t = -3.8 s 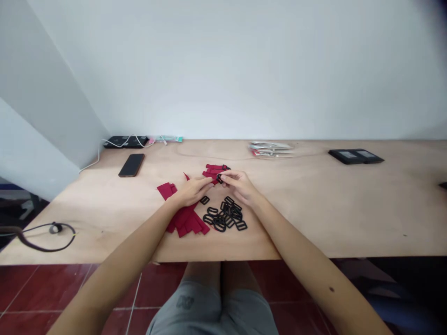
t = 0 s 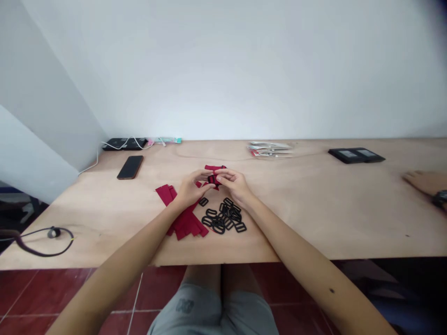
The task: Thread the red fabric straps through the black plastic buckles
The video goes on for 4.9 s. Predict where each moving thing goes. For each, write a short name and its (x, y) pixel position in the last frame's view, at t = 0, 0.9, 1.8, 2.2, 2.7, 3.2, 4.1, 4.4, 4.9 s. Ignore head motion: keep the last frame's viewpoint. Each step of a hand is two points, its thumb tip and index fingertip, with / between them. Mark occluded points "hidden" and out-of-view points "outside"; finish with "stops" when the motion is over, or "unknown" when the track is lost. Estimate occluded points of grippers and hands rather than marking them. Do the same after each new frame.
black plastic buckle: (212, 180) (214, 180) (210, 180) (211, 180) (212, 181) (212, 180) (214, 184) (216, 179) (224, 182)
left hand: (216, 186)/(214, 173) (219, 186)/(213, 176) (214, 183)/(212, 174) (213, 185)/(211, 177) (215, 185)/(214, 175) (215, 185)/(213, 176) (214, 188)/(216, 181) (216, 184)/(211, 181) (212, 181)/(210, 185)
right hand: (216, 178)/(215, 172) (217, 177)/(217, 172) (212, 181)/(218, 182) (227, 168)/(230, 174) (220, 175)/(220, 171) (214, 180)/(214, 175) (214, 182)/(212, 173) (217, 177)/(215, 171) (211, 185)/(210, 176)

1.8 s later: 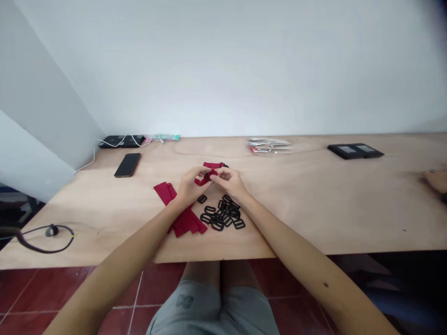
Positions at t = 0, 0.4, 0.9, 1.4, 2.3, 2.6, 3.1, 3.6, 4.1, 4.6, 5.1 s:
black plastic buckle: (208, 177) (209, 177) (211, 178) (210, 177) (212, 181) (214, 176) (222, 179) (221, 171) (224, 173) (220, 177) hidden
left hand: (212, 180)/(211, 172) (211, 183)/(210, 174) (214, 182)/(212, 172) (213, 182)/(211, 173) (213, 185)/(214, 178) (214, 181)/(209, 178) (210, 178)/(208, 182) (201, 169)/(202, 172) (196, 167)/(195, 176) (192, 183)/(188, 187) (180, 195)/(181, 194)
right hand: (210, 178)/(216, 179) (225, 165)/(228, 171) (218, 172)/(218, 168) (213, 177)/(212, 172) (212, 179)/(210, 170) (215, 174)/(213, 168) (209, 182)/(208, 173) (216, 175)/(217, 167) (218, 174)/(218, 169) (226, 169)/(222, 167) (207, 198)/(205, 193)

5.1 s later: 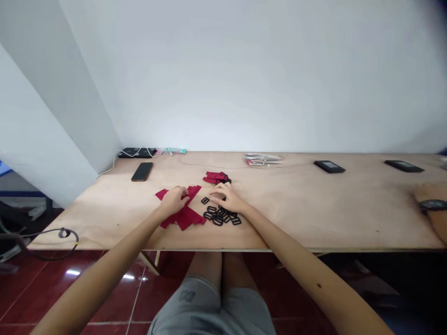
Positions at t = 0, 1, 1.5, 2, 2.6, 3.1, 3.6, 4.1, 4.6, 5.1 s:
red fabric strap: (184, 195) (207, 181) (210, 181) (208, 180) (207, 182) (213, 179) (217, 180) (213, 181) (212, 182) (206, 187)
black plastic buckle: (205, 200) (213, 187) (215, 181) (213, 182) (213, 182) (206, 180) (210, 182) (208, 182) (208, 183) (209, 185)
left hand: (187, 197)/(187, 197) (202, 181)/(204, 184) (207, 182)/(210, 182) (210, 183)/(213, 182) (212, 185)/(214, 178) (209, 184)/(211, 178) (213, 186)/(214, 179) (210, 186)/(211, 178) (210, 188)/(212, 180) (209, 189)/(213, 183)
right hand: (210, 200)/(208, 196) (212, 187)/(213, 186) (216, 181)/(218, 179) (215, 181)/(216, 179) (212, 182)/(216, 185) (225, 177)/(227, 178) (223, 176)/(220, 176) (218, 178)/(217, 178) (217, 179)/(216, 181) (213, 183)/(213, 183)

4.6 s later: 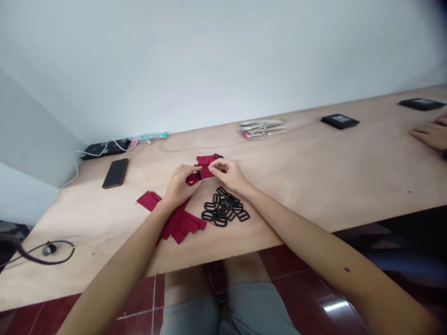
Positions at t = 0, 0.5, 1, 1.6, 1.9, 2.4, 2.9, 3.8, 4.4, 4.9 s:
red fabric strap: (203, 173) (197, 180) (200, 178) (201, 176) (201, 180) (203, 167) (203, 167) hidden hidden hidden
black plastic buckle: (198, 175) (201, 177) (204, 176) (193, 177) (213, 175) (217, 169) (217, 169) hidden hidden hidden
red fabric strap: (167, 185) (167, 185) (167, 185) (167, 185) (167, 185) (187, 176) (197, 176) (197, 173) (198, 176) (201, 175)
black plastic buckle: hidden hidden hidden hidden hidden (220, 190) (221, 190) (214, 168) (207, 172) (204, 176)
left hand: (203, 180)/(202, 170) (202, 181)/(205, 173) (209, 183)/(210, 171) (197, 182)/(204, 172) (202, 183)/(208, 179) (195, 175)/(199, 179) (199, 176)/(199, 183) (199, 176)/(202, 176) (201, 179)/(206, 178) (204, 179)/(203, 182)
right hand: (209, 168)/(209, 170) (204, 174)/(206, 173) (203, 179)/(203, 169) (207, 170)/(212, 176) (203, 176)/(209, 180) (219, 197)/(217, 191) (219, 199)/(215, 192) (216, 171)/(215, 167) (209, 173)/(209, 174) (207, 174)/(213, 178)

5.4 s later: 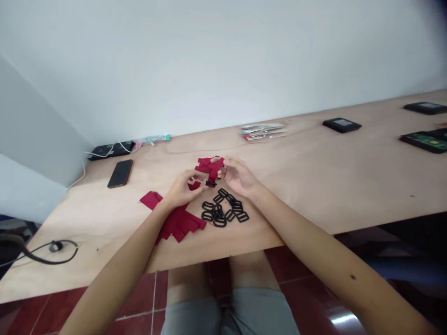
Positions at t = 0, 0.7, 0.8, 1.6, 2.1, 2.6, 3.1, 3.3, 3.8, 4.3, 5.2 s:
red fabric strap: (212, 176) (207, 174) (207, 171) (211, 182) (206, 179) (208, 181) (204, 178) (200, 181) (206, 172) (203, 177) (200, 186)
black plastic buckle: (210, 183) (201, 174) (201, 172) (208, 187) (204, 179) (205, 179) (204, 178) (203, 180) (201, 176) (203, 178) (205, 185)
left hand: (207, 186)/(205, 179) (201, 180)/(203, 167) (199, 179)/(201, 165) (211, 192)/(212, 182) (207, 185)/(203, 175) (209, 186)/(206, 175) (209, 185)/(204, 174) (210, 184)/(206, 176) (206, 181)/(201, 171) (208, 183)/(206, 172) (208, 189)/(213, 181)
right hand: (222, 163)/(226, 167) (220, 164)/(222, 156) (220, 164)/(222, 155) (211, 171)/(211, 168) (207, 177)/(205, 167) (207, 179)/(204, 169) (208, 178)/(210, 166) (203, 188)/(211, 176) (217, 163)/(219, 168) (208, 175)/(207, 166) (207, 186)/(203, 173)

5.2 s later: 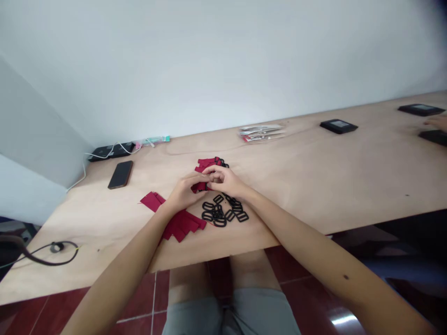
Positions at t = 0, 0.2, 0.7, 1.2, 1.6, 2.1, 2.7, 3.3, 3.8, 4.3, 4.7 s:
red fabric strap: (200, 186) (199, 185) (200, 184) (199, 183) (198, 184) (199, 181) (199, 179) (200, 182) (202, 179) (206, 180) (206, 175)
black plastic buckle: (205, 185) (203, 185) (204, 183) (205, 180) (203, 182) (203, 180) (204, 177) (208, 179) (212, 177) (217, 178) (221, 174)
left hand: (208, 190)/(213, 182) (208, 188)/(211, 180) (211, 188)/(211, 178) (207, 184)/(207, 176) (206, 185)/(209, 178) (205, 184)/(206, 175) (209, 183)/(204, 167) (213, 184)/(208, 174) (211, 182)/(211, 171) (205, 178)/(207, 178) (197, 183)/(196, 179)
right hand: (207, 187)/(203, 174) (205, 183)/(204, 172) (206, 180)/(207, 173) (207, 180)/(206, 172) (206, 182)/(207, 175) (208, 179)/(206, 172) (208, 176)/(207, 172) (210, 180)/(206, 173) (210, 180)/(209, 176) (208, 178)/(209, 181) (211, 174)/(212, 177)

